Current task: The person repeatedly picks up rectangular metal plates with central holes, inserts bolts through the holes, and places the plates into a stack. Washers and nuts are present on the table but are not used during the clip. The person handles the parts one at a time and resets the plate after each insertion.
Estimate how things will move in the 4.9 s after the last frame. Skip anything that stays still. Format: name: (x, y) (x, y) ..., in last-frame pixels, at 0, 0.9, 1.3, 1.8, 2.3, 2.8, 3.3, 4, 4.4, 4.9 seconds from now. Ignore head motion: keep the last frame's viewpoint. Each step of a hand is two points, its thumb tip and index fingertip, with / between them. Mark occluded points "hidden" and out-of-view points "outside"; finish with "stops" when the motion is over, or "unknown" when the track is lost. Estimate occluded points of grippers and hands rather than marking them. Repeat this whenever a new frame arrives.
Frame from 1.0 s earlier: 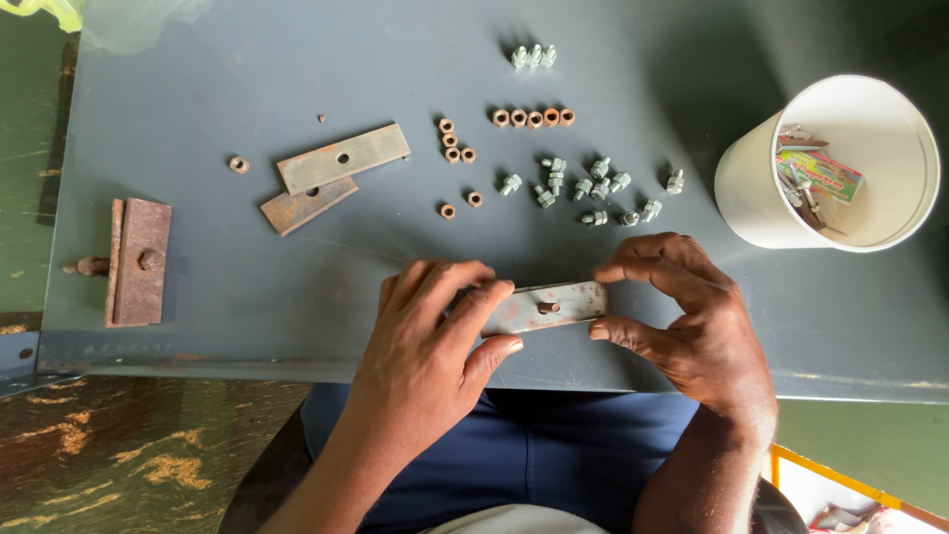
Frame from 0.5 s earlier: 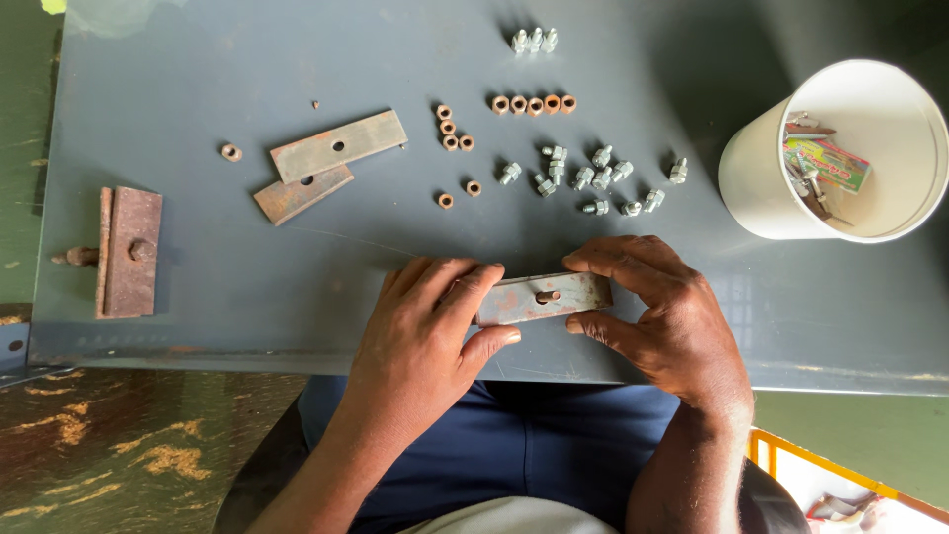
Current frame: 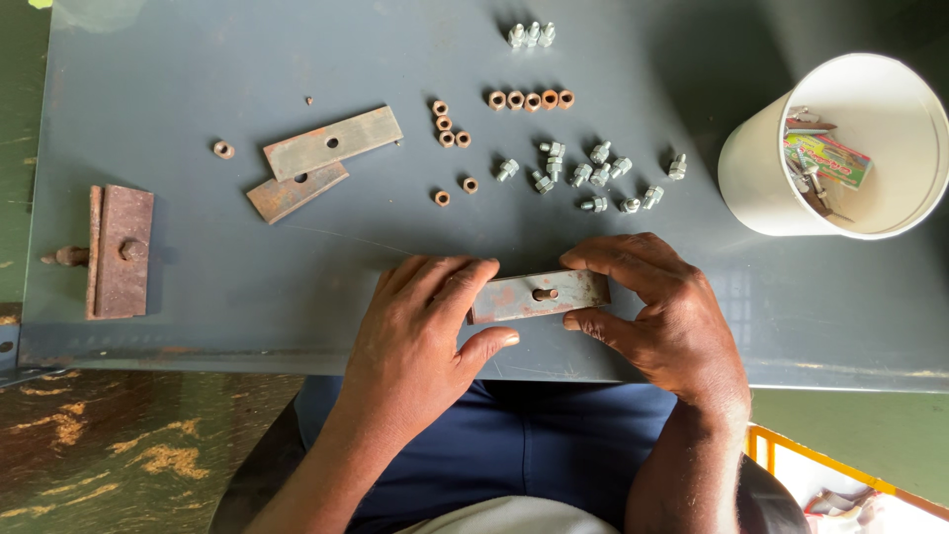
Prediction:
long metal plate with central hole: (332, 142) (332, 142) (332, 142) (332, 142) (332, 142) (332, 142) (336, 148) (321, 138) (151, 187) (130, 208)
left hand: (512, 335)/(488, 264) (501, 328)/(488, 268) (515, 339)/(499, 259) (512, 335)/(495, 270) (514, 337)/(489, 265) (506, 324)/(477, 257) (318, 173)/(300, 116) (315, 168)/(290, 135) (172, 253)/(182, 208) (133, 281)/(165, 227)
right hand: (564, 326)/(571, 259) (552, 331)/(556, 267) (560, 343)/(571, 262) (574, 331)/(588, 271) (578, 324)/(588, 258) (584, 336)/(597, 254) (624, 296)/(647, 235) (641, 266)/(657, 231) (499, 186)/(483, 169) (379, 160)/(373, 147)

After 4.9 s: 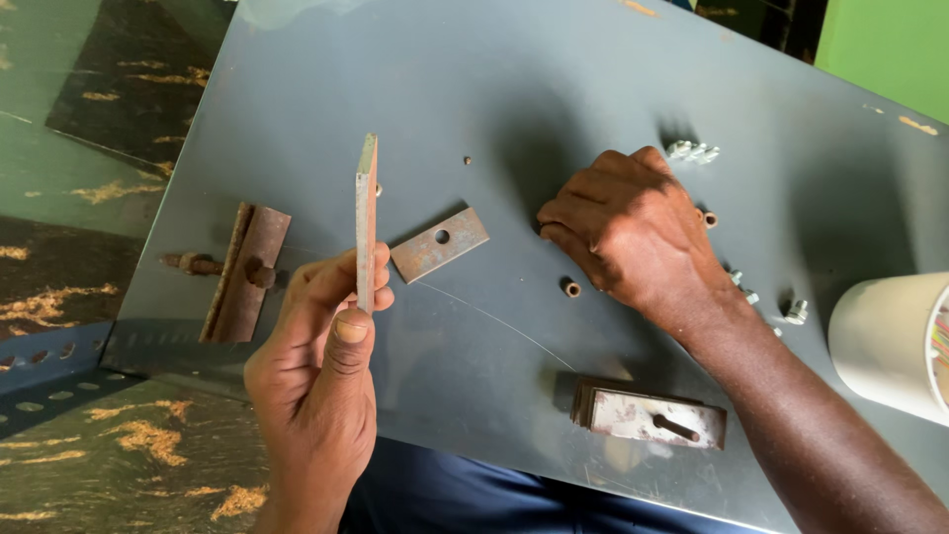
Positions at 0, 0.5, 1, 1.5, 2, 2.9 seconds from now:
long metal plate with central hole: (366, 234) (369, 219) (420, 236) (466, 254) (549, 324) (718, 454)
left hand: (360, 317)/(374, 254) (365, 300)/(376, 250) (400, 302)/(412, 265) (429, 323)/(448, 286) (510, 391)/(534, 333) (694, 486)/(735, 424)
right hand: (550, 231)/(552, 218) (559, 226)/(558, 221) outside outside (781, 420)/(793, 410) (740, 500)/(781, 432)

